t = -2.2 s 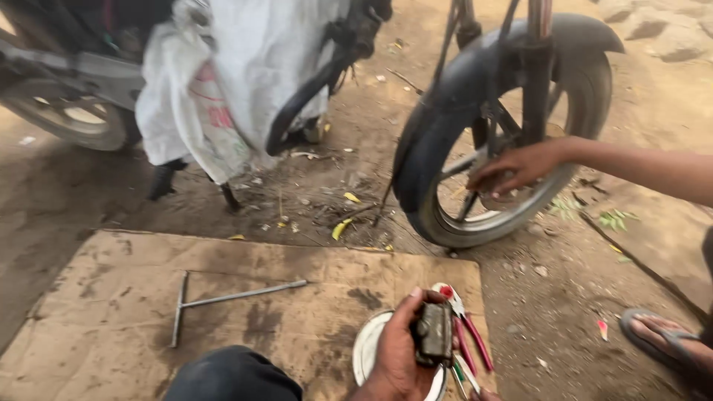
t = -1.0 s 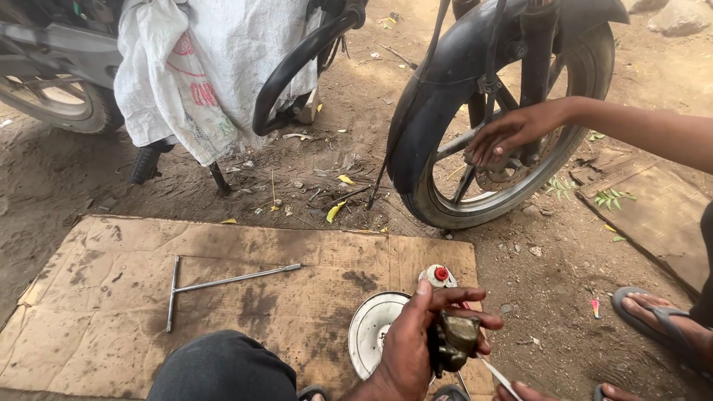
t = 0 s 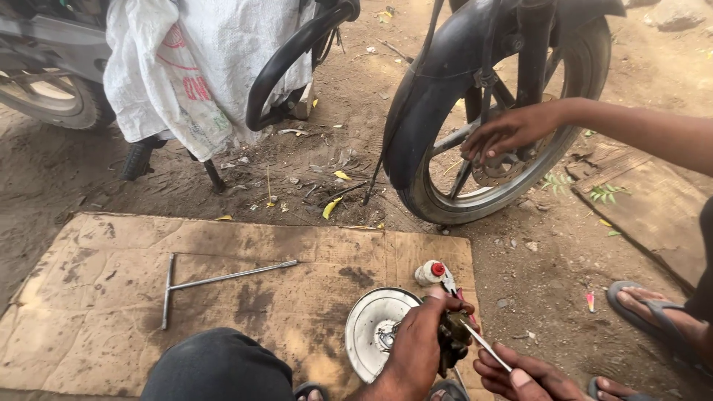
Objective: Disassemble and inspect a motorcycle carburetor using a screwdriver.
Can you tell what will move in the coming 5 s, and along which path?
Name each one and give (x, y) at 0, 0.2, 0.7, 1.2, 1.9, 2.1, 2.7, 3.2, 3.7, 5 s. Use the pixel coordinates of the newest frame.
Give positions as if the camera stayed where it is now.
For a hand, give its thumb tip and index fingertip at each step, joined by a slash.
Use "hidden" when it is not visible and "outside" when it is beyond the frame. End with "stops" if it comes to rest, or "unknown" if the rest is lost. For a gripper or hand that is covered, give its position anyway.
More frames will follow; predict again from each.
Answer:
carburetor float bowl: (452, 338) (447, 337) (456, 343) (457, 342) (453, 344) (452, 336) (461, 342) (460, 332) (472, 341) (483, 350)
large green-handled flat screwdriver: (501, 361) (503, 356) (513, 365) (514, 362) (522, 364) (536, 372) (541, 381) (567, 388) (561, 387) (556, 385)
left hand: (427, 287)/(466, 312) (436, 287)/(468, 306) (452, 291)/(482, 310) (445, 289)/(485, 320) (431, 278)/(485, 320) (427, 275)/(487, 313) (439, 280)/(499, 314) (451, 291)/(491, 317) (451, 295)/(504, 314) (483, 311)/(503, 330)
right hand: (484, 157)/(462, 150) (517, 368)/(499, 344) (541, 375)/(514, 351) (541, 367)/(510, 345) (550, 370)/(525, 353) (567, 375)/(538, 360) (569, 376)/(538, 367) (589, 384)/(560, 375) (582, 378)/(555, 371) (571, 381)/(547, 373)

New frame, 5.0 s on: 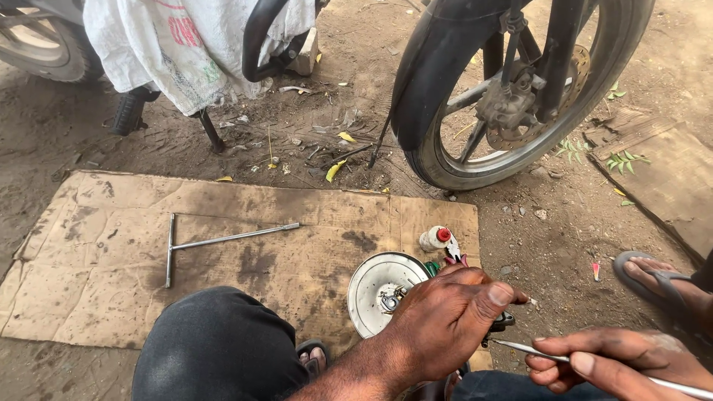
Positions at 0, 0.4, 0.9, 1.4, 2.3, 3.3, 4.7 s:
carburetor float bowl: (499, 323) (483, 321) (456, 307) (460, 309) (458, 307) (455, 300) (454, 296)
large green-handled flat screwdriver: (566, 360) (633, 388) (519, 346) (513, 335) (546, 323) (530, 335) (531, 336)
left hand: (504, 283)/(520, 303) (478, 268)/(499, 309) (430, 250)/(484, 289) (432, 251)/(479, 287) (432, 252)/(484, 291) (428, 247)/(486, 284) (421, 241)/(482, 277)
right hand: (582, 356)/(556, 347) (541, 384)/(523, 381) (543, 361)/(522, 334) (533, 354)/(518, 327) (563, 344)/(542, 316) (563, 340)/(533, 323) (555, 344)/(528, 321)

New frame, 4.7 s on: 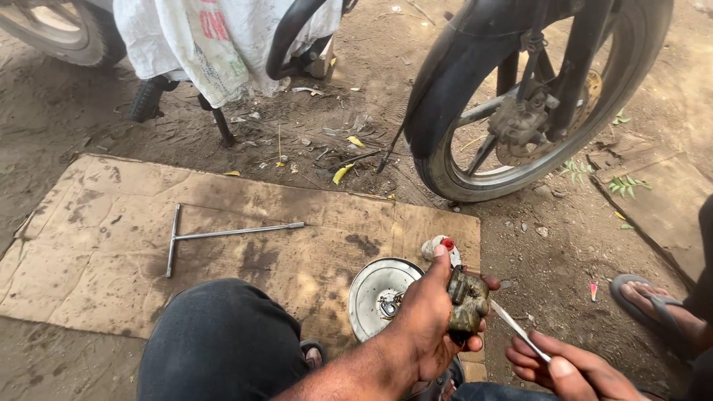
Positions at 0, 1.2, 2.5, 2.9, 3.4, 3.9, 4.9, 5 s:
carburetor float bowl: (467, 304) (467, 307) (469, 300) (486, 321) (403, 258) (388, 245) hidden hidden
carburetor body with green wire connector: hidden hidden hidden (429, 312) (429, 312) (429, 312) (442, 252) (445, 257)
large green-handled flat screwdriver: (535, 349) (535, 354) (474, 352) (533, 347) (656, 344) (488, 311) (454, 287) (455, 290)
left hand: (437, 247)/(495, 287) (442, 248)/(498, 291) (420, 251)/(494, 264) (439, 254)/(519, 273) (371, 219)/(430, 236) (344, 208)/(402, 216) (401, 306)/(390, 291) (403, 293)/(391, 284)
right hand: (558, 358)/(531, 334) (563, 358)/(545, 347) (542, 399)/(529, 369) (564, 362)/(540, 341) (580, 297)/(556, 288) (475, 326)/(480, 335) (429, 291)/(446, 315) (427, 292)/(447, 314)

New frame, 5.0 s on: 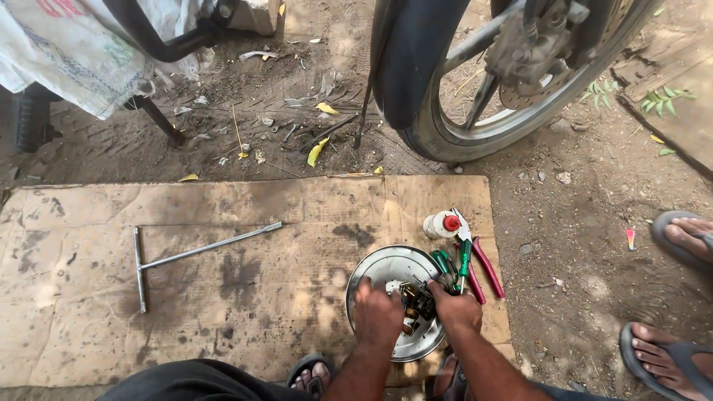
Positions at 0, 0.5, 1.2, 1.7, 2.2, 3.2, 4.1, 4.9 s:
carburetor body with green wire connector: (421, 301) (472, 397) hidden hidden hidden hidden hidden hidden
large green-handled flat screwdriver: (463, 274) (478, 265) (643, 343) (638, 305) (610, 299) (612, 306) (614, 317) (583, 306)
left hand: (398, 296)/(384, 285) (393, 278)/(381, 274) (410, 363)/(497, 304) (398, 379)/(468, 304) (401, 397)/(487, 332) (407, 354)/(474, 309) (444, 307)/(483, 355) (452, 309)/(528, 345)
right hand: (430, 283)/(457, 303) (447, 292)/(456, 291) (598, 332)/(568, 318) (544, 357)/(562, 312) (552, 341)/(550, 309) (552, 345)/(551, 317) (577, 350)/(568, 343) (546, 359)/(519, 332)

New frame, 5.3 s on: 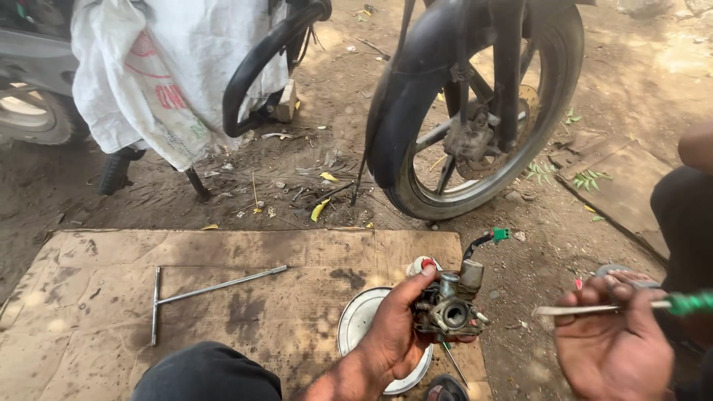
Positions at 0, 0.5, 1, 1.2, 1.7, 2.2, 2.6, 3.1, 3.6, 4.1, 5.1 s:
carburetor body with green wire connector: (448, 310) (433, 285) (436, 287) (437, 288) (435, 284) (437, 285) (434, 284) (434, 290) (434, 297) (433, 302) (436, 310)
large green-handled flat screwdriver: (646, 304) (596, 319) (585, 326) (582, 331) (588, 320) (588, 322) (597, 321) (598, 335) (564, 330) (561, 341) (519, 361)
left hand: (426, 265)/(464, 280) (402, 253)/(441, 261) (405, 254)/(434, 262) (404, 257)/(433, 261) (401, 256)/(431, 258) (403, 256)/(430, 255) (408, 258)/(423, 249) (394, 258)/(429, 252) (384, 260)/(426, 271) (385, 270)/(437, 275) (367, 272)/(444, 282)
right hand: (645, 287)/(613, 294) (560, 314)/(552, 305) (539, 318)/(533, 312) (523, 324)/(520, 321) (549, 317)/(538, 306) (543, 314)/(533, 308) (561, 318)/(546, 309) (579, 317)/(554, 317) (580, 326)/(566, 325) (525, 326)/(523, 322) (490, 338)/(493, 332)

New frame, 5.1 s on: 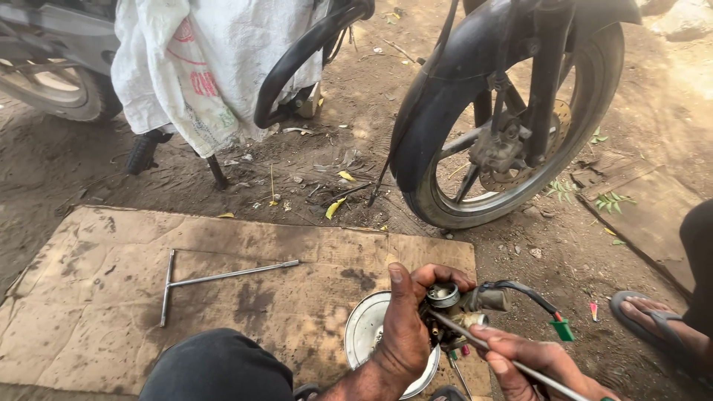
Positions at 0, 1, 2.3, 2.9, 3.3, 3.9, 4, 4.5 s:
carburetor body with green wire connector: (451, 312) (463, 326) (456, 325) (412, 270) (411, 269) (406, 267) (406, 269) (387, 250)
large green-handled flat screwdriver: (529, 371) (558, 370) (673, 320) (613, 285) (616, 277) hidden hidden hidden
left hand: (387, 267)/(460, 285) (419, 276)/(456, 271) (396, 267)/(443, 277) (334, 220)/(393, 218) (327, 218)/(387, 214) (324, 215)/(383, 214) (320, 214)/(380, 214) (298, 200)/(361, 199)
right hand: (502, 345)/(505, 340) (536, 349)/(535, 342) (618, 305)/(598, 302) (624, 271)/(604, 270) (619, 268)/(600, 268) (617, 262)/(601, 259) (572, 256)/(568, 247) (453, 344)/(458, 341)

